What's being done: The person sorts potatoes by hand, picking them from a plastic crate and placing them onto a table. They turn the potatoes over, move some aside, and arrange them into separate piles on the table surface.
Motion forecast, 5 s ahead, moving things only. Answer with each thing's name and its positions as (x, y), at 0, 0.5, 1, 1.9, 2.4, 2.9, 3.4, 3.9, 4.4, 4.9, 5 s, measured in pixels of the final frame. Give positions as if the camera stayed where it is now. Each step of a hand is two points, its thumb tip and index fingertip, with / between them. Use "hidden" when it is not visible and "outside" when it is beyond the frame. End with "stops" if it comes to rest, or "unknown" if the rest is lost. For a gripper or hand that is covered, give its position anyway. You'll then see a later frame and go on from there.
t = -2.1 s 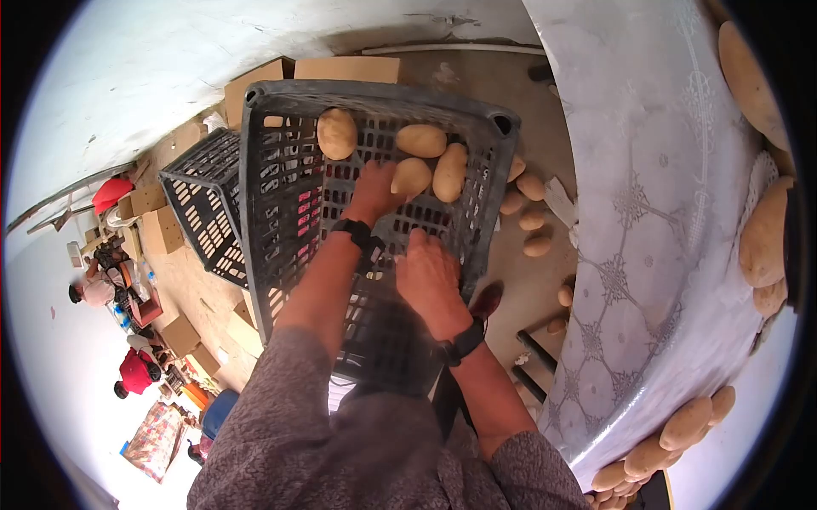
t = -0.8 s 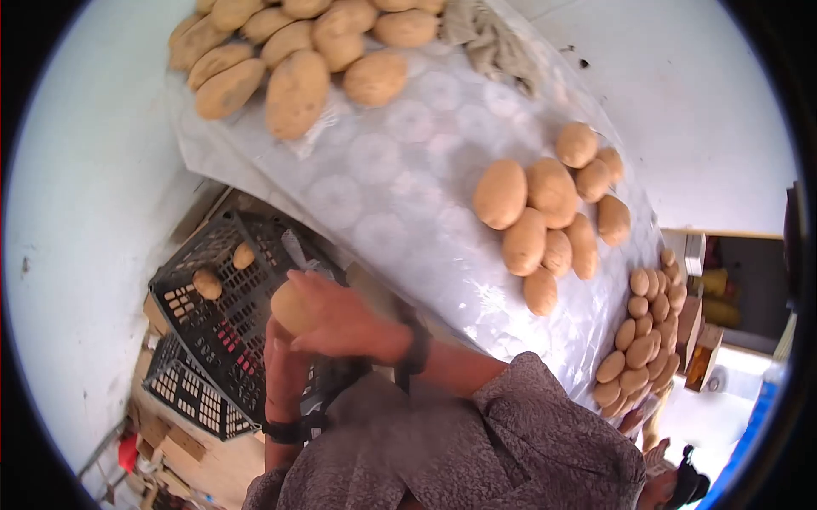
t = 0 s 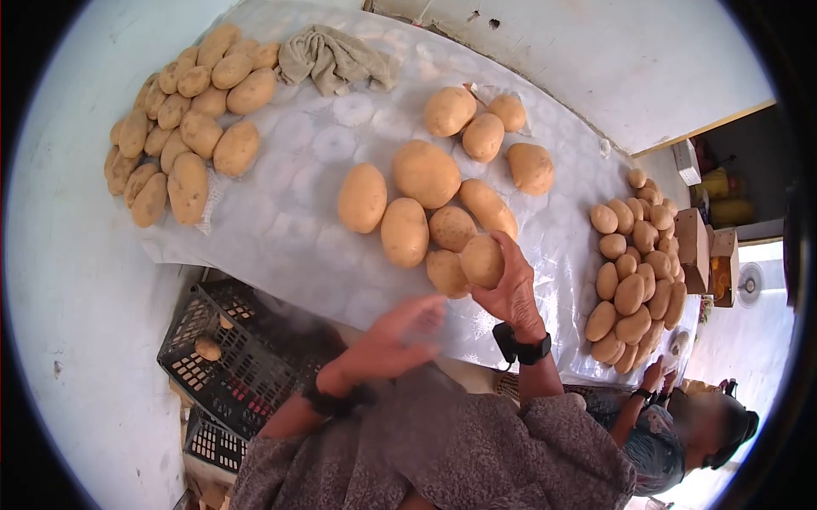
rough-skinned potato: (208, 348) (208, 348) (208, 348) (208, 348) (203, 344) (213, 342) (211, 355) (257, 298) (512, 195) (534, 188) (536, 192)
left hand: (432, 351)/(442, 299) (449, 333)/(446, 289) (343, 346)/(339, 317) (209, 351)/(192, 352) (213, 345)/(199, 352) (215, 340)/(210, 345) (219, 365)/(214, 351) (253, 340)/(250, 298) (319, 342)/(326, 291) (262, 344)/(262, 317) (254, 348)/(254, 326)
right hand: (471, 283)/(491, 232) (480, 286)/(498, 242) (401, 293)/(401, 264) (239, 370)/(230, 356) (249, 371)/(246, 359) (243, 371)/(236, 351) (236, 379)/(207, 339) (277, 334)/(260, 270) (491, 212)/(525, 170) (525, 199)/(538, 172) (529, 199)/(538, 177)

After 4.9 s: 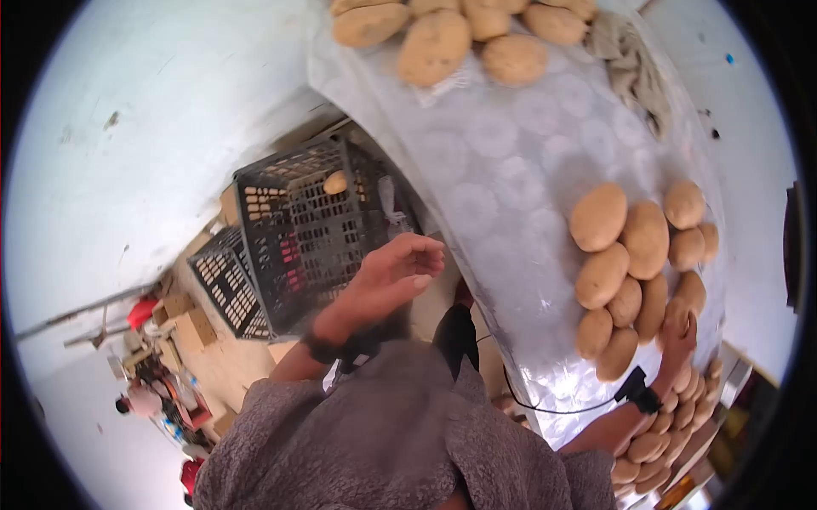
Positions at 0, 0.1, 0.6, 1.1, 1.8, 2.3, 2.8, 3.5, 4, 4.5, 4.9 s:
rough-skinned potato: (678, 316) (672, 318) hidden hidden hidden hidden (663, 331) stops
small oval potato: (336, 182) (336, 182) (336, 182) (336, 182) (334, 189) (326, 222) (495, 268) (683, 289) hidden hidden hidden
left hand: (426, 280)/(440, 247) (402, 270)/(414, 244) (324, 223)/(316, 203) (332, 197)/(329, 174) (342, 196)/(326, 181) (328, 239)/(321, 212) (456, 305)/(473, 254) (425, 267)/(436, 238) (327, 223)/(327, 210) (349, 194)/(339, 180) (365, 189)/(354, 173)
right hand: (671, 321)/(691, 310) (670, 322)/(685, 310) (588, 256)/(609, 237) (337, 231)/(343, 201) (348, 234)/(356, 204) (328, 266)/(337, 206) (464, 296)/(524, 238) (670, 296)/(697, 282) (683, 285)/(705, 280) (400, 226)/(407, 199) (368, 238)/(369, 217)

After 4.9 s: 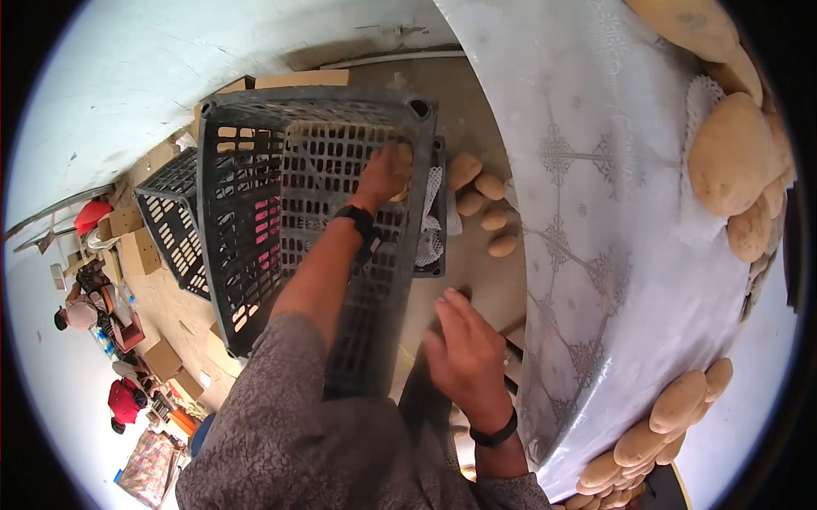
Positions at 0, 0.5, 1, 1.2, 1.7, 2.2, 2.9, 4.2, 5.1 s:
elongated potato: (401, 171) (390, 190) (341, 293) (414, 471) outside outside (613, 492) (625, 482) (616, 470)
black plastic crate: (319, 232) (319, 232) (319, 232) (319, 232) (319, 232) (319, 232) (319, 232) (208, 376) (120, 378)
left hand: (402, 174)/(394, 143) (398, 191)/(387, 161) (316, 294)/(323, 254) (381, 461)/(395, 409) outside outside (393, 469)/(382, 450) (184, 420)/(175, 412) (46, 369)/(48, 366)
right hand: (428, 331)/(444, 302) (417, 325)/(430, 297) (410, 410)/(447, 375) (422, 494)/(488, 496) outside outside (605, 480)/(631, 477) (643, 442)/(658, 435) (625, 433)/(635, 422)

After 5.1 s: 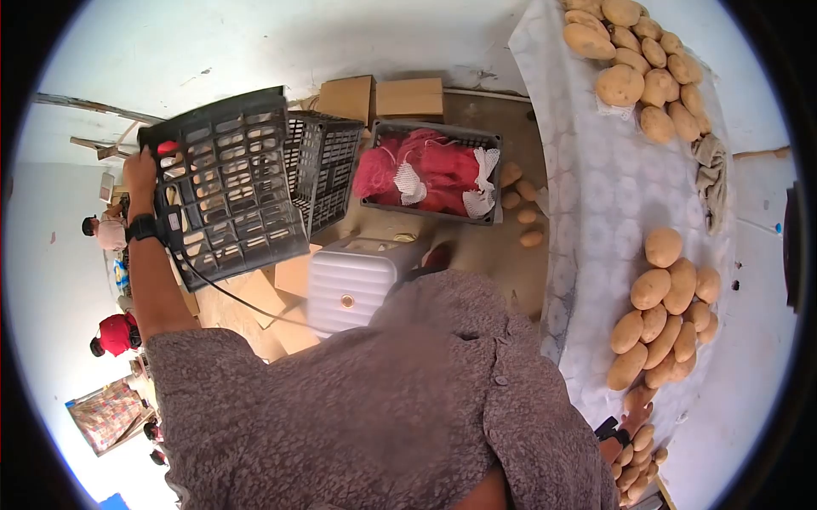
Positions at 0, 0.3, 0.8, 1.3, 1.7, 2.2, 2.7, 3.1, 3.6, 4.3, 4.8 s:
elongated potato: (638, 395) (638, 395) (638, 395) (638, 395) (644, 389) (634, 420) (640, 440) (619, 474) (600, 501) (601, 486) (594, 497)
black plastic crate: (227, 189) (244, 202) (242, 231) hidden hidden hidden hidden hidden hidden hidden hidden
left hand: (145, 147)/(141, 153) (180, 197)/(175, 205) (313, 156)/(316, 151) (561, 239)/(568, 236) (622, 362)/(630, 360) (642, 398)/(645, 397) (638, 448)/(648, 436) (612, 481)/(633, 473) (598, 498)/(617, 505) (601, 481)/(617, 488) (591, 490)/(607, 501)
right hand: (640, 364)/(647, 360) (630, 367)/(635, 364) (621, 406)/(627, 423) (614, 412)/(624, 427) (633, 389)/(647, 400) (637, 434)/(635, 418) (624, 438)/(639, 458) (601, 471)/(623, 495) (600, 503)/(609, 500) (606, 483)/(607, 480) (589, 504)/(610, 490)

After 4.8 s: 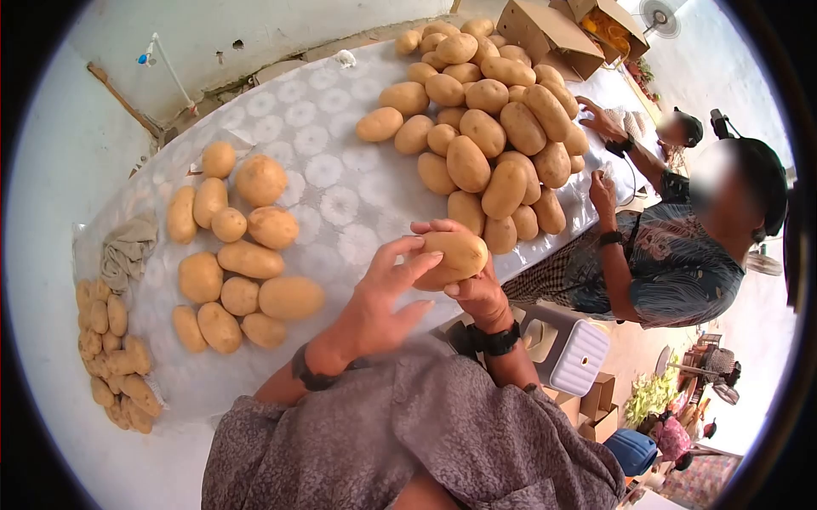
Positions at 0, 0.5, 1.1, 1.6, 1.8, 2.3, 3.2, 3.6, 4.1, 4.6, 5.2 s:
large oval potato: (291, 297) (291, 297) (291, 297) (291, 297) (291, 297) (291, 297) (291, 297) (291, 297) (279, 299) (284, 295) (324, 273)
elongated potato: (449, 259) (445, 258) (454, 263) (531, 241) (574, 225) (580, 197) hidden hidden hidden hidden hidden
left hand: (427, 306)/(438, 254) (423, 296)/(437, 250) (431, 298)/(437, 261) (429, 295)/(437, 266) (414, 289)/(421, 266) (373, 278)/(376, 262) (288, 310)/(286, 295) (266, 326)/(261, 316) (259, 340)/(254, 325) (263, 333)/(258, 321) (264, 330)/(260, 316)
right hand: (455, 290)/(432, 221) (444, 286)/(431, 226) (445, 294)/(455, 240) (515, 268)/(537, 220) (561, 244)/(586, 208) (566, 213)/(587, 192) (555, 209)/(573, 200) (345, 303)/(334, 252) (299, 322)/(275, 278) (293, 316)/(287, 275) (330, 293)/(310, 253)

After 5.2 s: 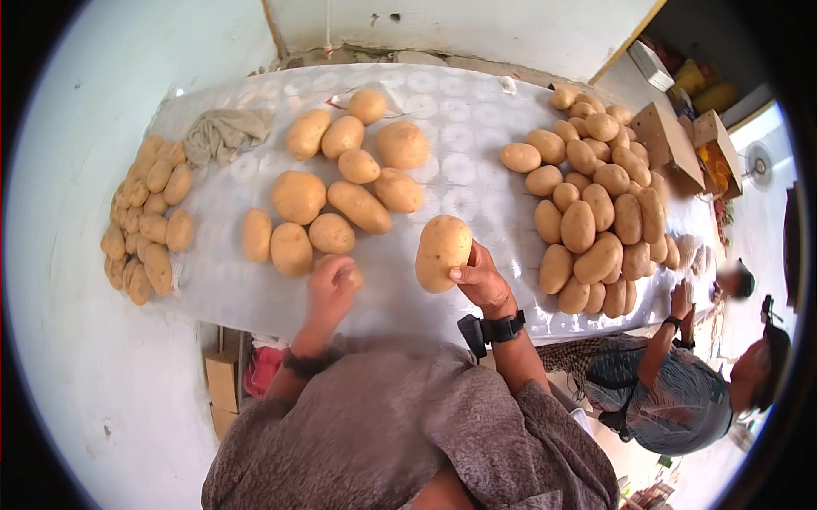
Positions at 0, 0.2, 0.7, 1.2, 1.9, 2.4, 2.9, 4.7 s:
large oval potato: (443, 254) (468, 261) (535, 263) (591, 295) (618, 313) (619, 305) (610, 295) hidden
left hand: (348, 276)/(352, 261) (350, 277)/(351, 263) (343, 272)/(345, 264) (346, 272)/(347, 263) (530, 306)/(544, 286) (580, 321)/(598, 297) (546, 306)/(560, 288) (471, 291)/(470, 282)
right hand: (451, 273)/(437, 231) (475, 286)/(459, 237) (511, 294)/(552, 235) (564, 317)/(614, 274) (591, 330)/(642, 295) (598, 315)/(645, 293) (588, 310)/(633, 284) (647, 274)/(650, 281)

